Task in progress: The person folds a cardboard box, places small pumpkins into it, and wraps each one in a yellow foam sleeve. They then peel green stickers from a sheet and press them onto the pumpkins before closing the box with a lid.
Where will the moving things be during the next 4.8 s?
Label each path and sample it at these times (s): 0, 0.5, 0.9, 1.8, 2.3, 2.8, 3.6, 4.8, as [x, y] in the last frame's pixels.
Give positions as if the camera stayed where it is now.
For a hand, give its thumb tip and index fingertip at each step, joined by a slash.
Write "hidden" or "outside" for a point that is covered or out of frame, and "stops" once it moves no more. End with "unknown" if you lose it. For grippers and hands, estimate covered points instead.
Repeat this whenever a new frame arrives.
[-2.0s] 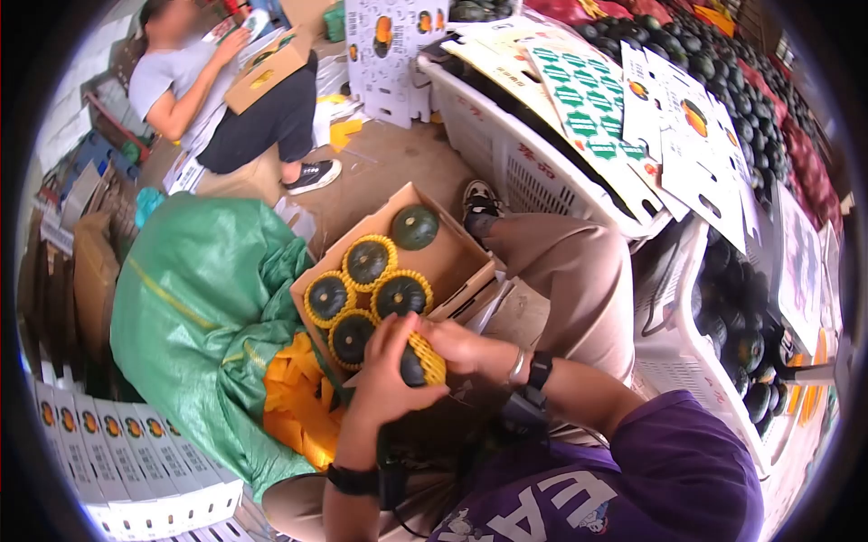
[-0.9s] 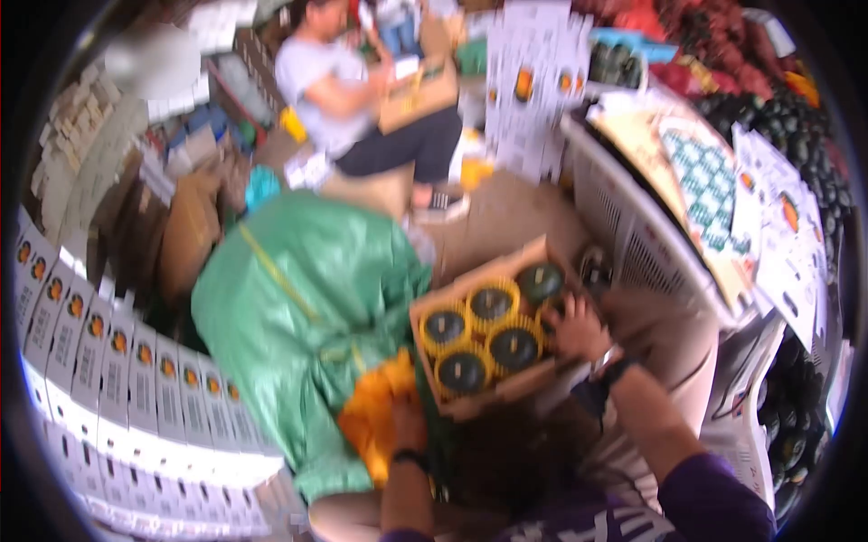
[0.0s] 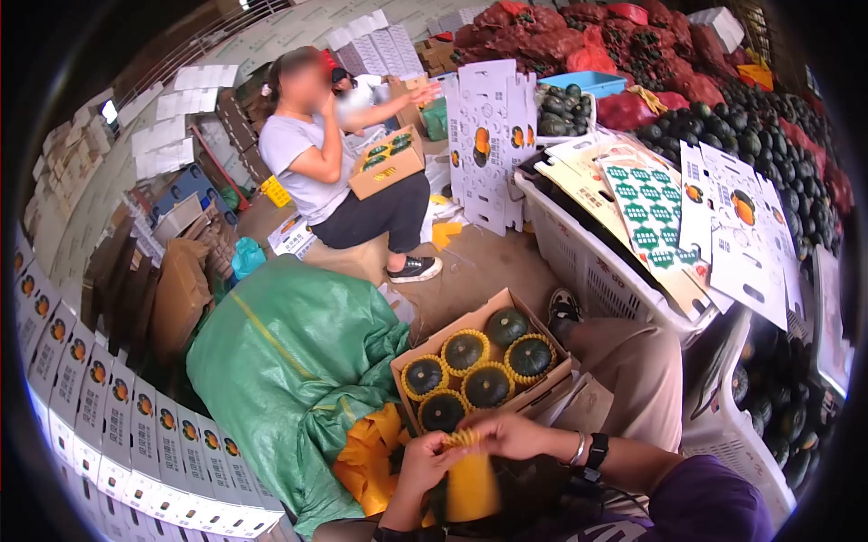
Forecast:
dark green pumpkin: [506, 327] [506, 327] [496, 327] [462, 447] [456, 431] [461, 343] [508, 322] [503, 326]
yellow foam sleeve: [471, 481] [467, 425] [442, 418] [444, 421] [459, 432] [461, 344] [506, 323] [501, 328]
sheet of green stickers: [648, 213] [648, 213] [648, 213] [648, 213] [648, 213] [648, 213] [648, 213] [473, 404]
left hand: [464, 449]/[460, 445] [455, 431]/[459, 418] [435, 422]/[435, 410] [425, 451]/[453, 428] [444, 438]/[429, 416] [466, 340]/[451, 320] [513, 342]/[511, 327] [439, 473]/[438, 471]
right hand: [471, 452]/[469, 444] [474, 418]/[470, 410] [501, 348]/[491, 315] [464, 424]/[447, 429] [492, 389]/[469, 397] [501, 341]/[504, 333] [576, 234]/[579, 227] [444, 478]/[428, 448]

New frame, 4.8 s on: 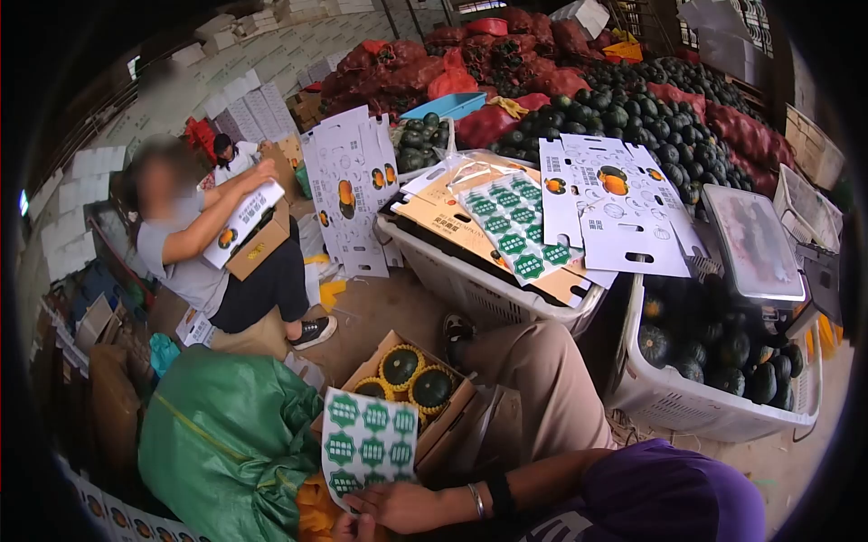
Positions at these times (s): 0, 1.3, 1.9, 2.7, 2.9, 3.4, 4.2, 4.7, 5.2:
sheet of green stickers: [369, 447] [353, 534] [348, 510] [348, 475] [338, 480] outside [366, 524] [373, 536] [392, 530]
left hand: [369, 515]/[369, 514] outside outside/[363, 541] [343, 527]/[346, 528] [337, 533]/[341, 533] [328, 528]/[334, 517] [346, 529]/[340, 517] [359, 535]/[346, 506] [363, 528]/[349, 509]
right hand: [373, 518]/[347, 496] [430, 395]/[430, 393] [366, 532]/[353, 518] [393, 375]/[391, 370] [397, 395]/[389, 376] [336, 529]/[323, 514] [366, 407]/[371, 402] [339, 513]/[327, 497] [342, 495]/[337, 488]

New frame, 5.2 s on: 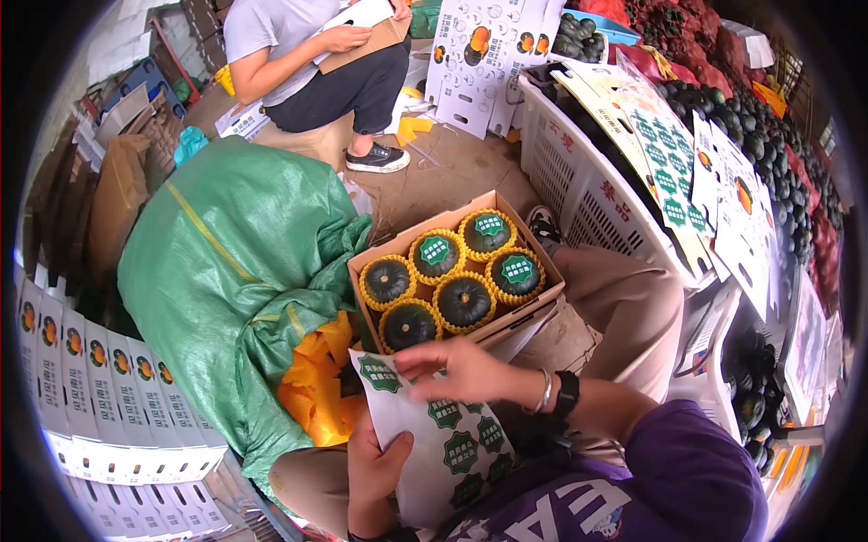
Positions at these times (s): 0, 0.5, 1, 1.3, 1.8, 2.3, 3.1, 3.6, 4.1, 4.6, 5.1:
sheet of green stickers: [437, 440] [405, 445] [391, 430] [389, 438] [385, 420] [372, 449] [315, 415] [334, 436] [356, 434] [341, 423] [329, 439]
green sticker: hidden hidden hidden hidden hidden hidden hidden hidden hidden [366, 382] [395, 318]
left hand: [411, 433]/[400, 400] [399, 432]/[386, 389] [371, 436]/[357, 397] [373, 432]/[364, 404] [372, 427]/[369, 401] [339, 479]/[336, 439] [305, 439]/[312, 427] [328, 445]/[322, 414] [339, 457]/[342, 422] [348, 453]/[344, 427] [300, 468]/[302, 447]
right hand: [409, 383]/[398, 369] [392, 385]/[381, 377] [476, 297]/[478, 294] [467, 315]/[472, 307] [454, 326]/[439, 302] [378, 379]/[369, 382] [376, 299]/[370, 261] [351, 441]/[336, 409] [363, 407]/[358, 395] [374, 391]/[366, 391] [406, 325]/[407, 322]

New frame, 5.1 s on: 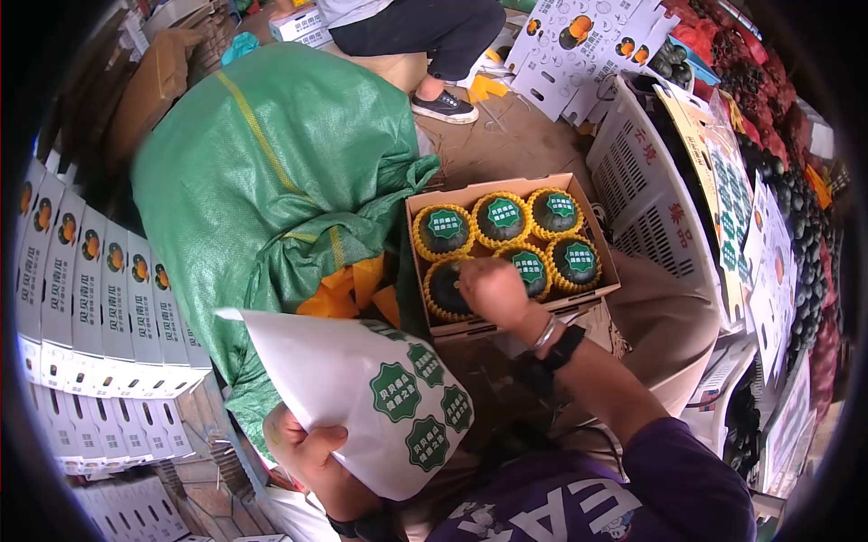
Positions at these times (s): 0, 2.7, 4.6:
white printed box lid: [776, 285] [393, 364] [418, 457]
left hand: [330, 431]/[333, 404] outside [232, 525]/[185, 473]
right hand: [469, 283]/[471, 280] [550, 450]/[541, 419] [386, 429]/[367, 353]

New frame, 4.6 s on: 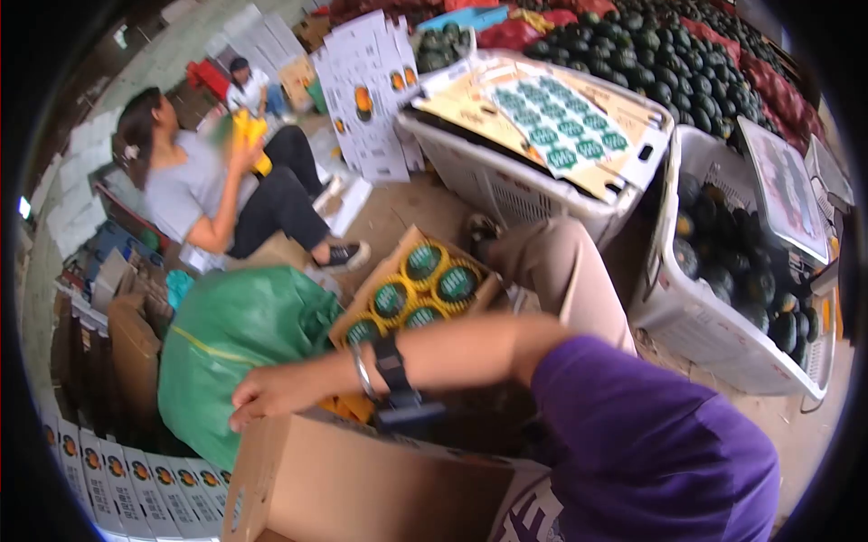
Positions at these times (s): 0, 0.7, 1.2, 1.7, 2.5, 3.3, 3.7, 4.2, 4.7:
white printed box lid: [373, 485] [354, 405] [373, 282] [216, 283] [392, 305] [363, 303] [365, 369] [375, 471] [386, 467]
left hand: outside/[246, 533] [384, 531]/[342, 503] [292, 377]/[310, 359] [213, 331]/[188, 260] [369, 394]/[380, 393] [298, 360]/[293, 359] unknown
right hand: [265, 448]/[268, 428] [382, 265]/[373, 264] [436, 211]/[428, 229] [241, 283]/[228, 229] [430, 251]/[434, 262] [413, 248]/[417, 256] unknown

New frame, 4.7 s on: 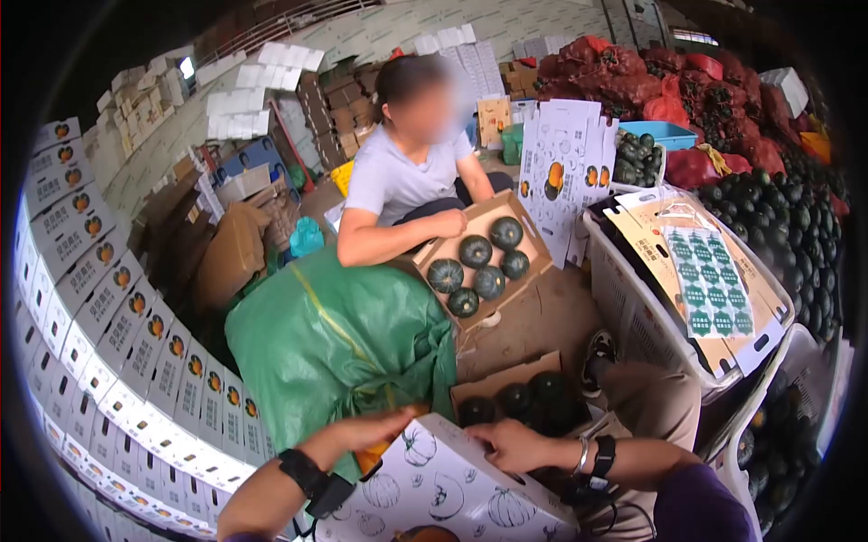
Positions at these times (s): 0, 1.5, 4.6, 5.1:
white printed box lid: [441, 499] [469, 499] [509, 470] [529, 472]
left hand: [411, 416]/[421, 424] [375, 524]/[354, 505] [405, 532]/[358, 510] [425, 537]/[373, 507]
right hand: [487, 458]/[469, 437] [557, 510]/[553, 482] [638, 488]/[613, 467] [610, 439]/[618, 389]

